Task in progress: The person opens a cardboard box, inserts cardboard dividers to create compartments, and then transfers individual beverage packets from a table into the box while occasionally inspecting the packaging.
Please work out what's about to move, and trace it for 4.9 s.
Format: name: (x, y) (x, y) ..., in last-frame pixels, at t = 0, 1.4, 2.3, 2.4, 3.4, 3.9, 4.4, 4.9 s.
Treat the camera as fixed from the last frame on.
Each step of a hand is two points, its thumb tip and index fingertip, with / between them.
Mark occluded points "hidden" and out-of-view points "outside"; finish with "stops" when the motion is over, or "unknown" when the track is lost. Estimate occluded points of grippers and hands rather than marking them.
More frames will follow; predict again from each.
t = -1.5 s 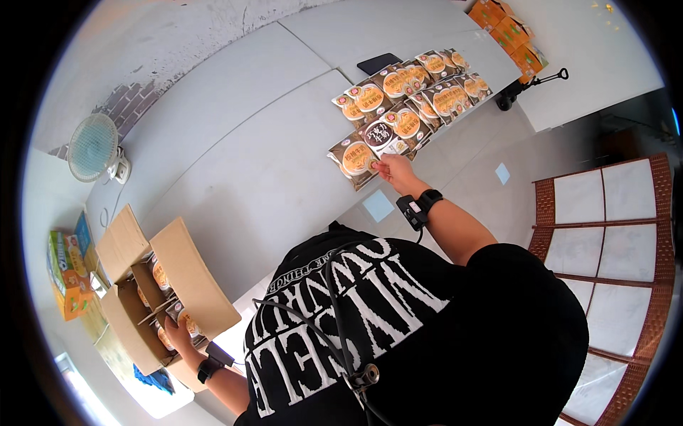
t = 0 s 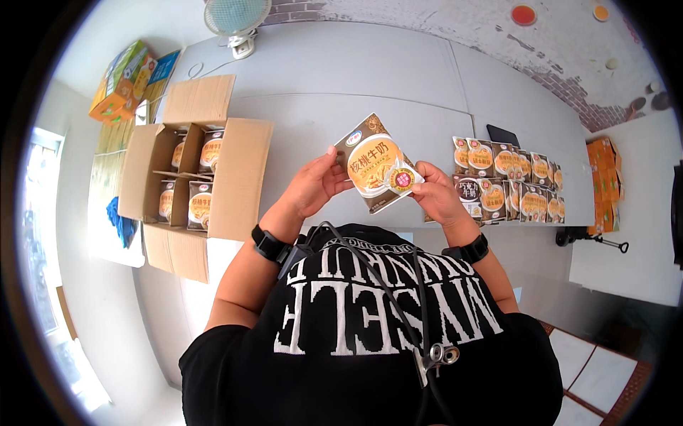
brown and orange walnut milk packet: (377, 164) (318, 168) (336, 167) (336, 168) (355, 172) (358, 171) (342, 164) (336, 192)
left hand: (330, 146)/(354, 153) (275, 143)/(332, 143) (304, 141)/(321, 146) (305, 141)/(321, 145) (302, 136)/(330, 143) (316, 157)/(348, 177) (330, 177)/(338, 153) (317, 189)/(342, 161)
right hand: (416, 186)/(419, 183) (371, 193)/(369, 192) (364, 187)/(361, 174) (363, 188)/(359, 175) (360, 193)/(357, 171) (378, 172)/(366, 157) (391, 161)/(386, 132) (368, 182)/(359, 165)

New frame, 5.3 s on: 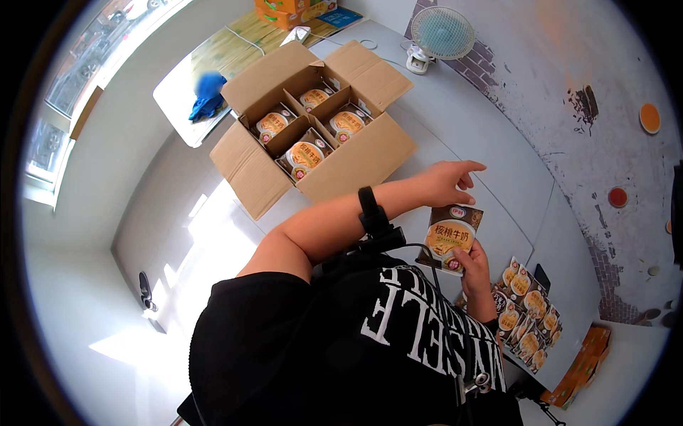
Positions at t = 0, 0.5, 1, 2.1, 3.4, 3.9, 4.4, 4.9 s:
brown and orange walnut milk packet: (450, 239) (447, 213) (325, 82) hidden hidden hidden hidden hidden
left hand: (470, 205)/(478, 173) (441, 218)/(451, 203) (321, 84)/(321, 71) (293, 94)/(292, 89) (519, 225)/(516, 220) (566, 289)/(561, 288) (552, 315)/(547, 310) (539, 313)/(537, 310)
right hand: (457, 249)/(456, 234) (456, 236)/(455, 219) (472, 235)/(467, 228) (452, 228)/(446, 225) (529, 328)/(522, 324) (544, 351)/(541, 346) (549, 339)/(549, 336) (543, 331)/(550, 327)

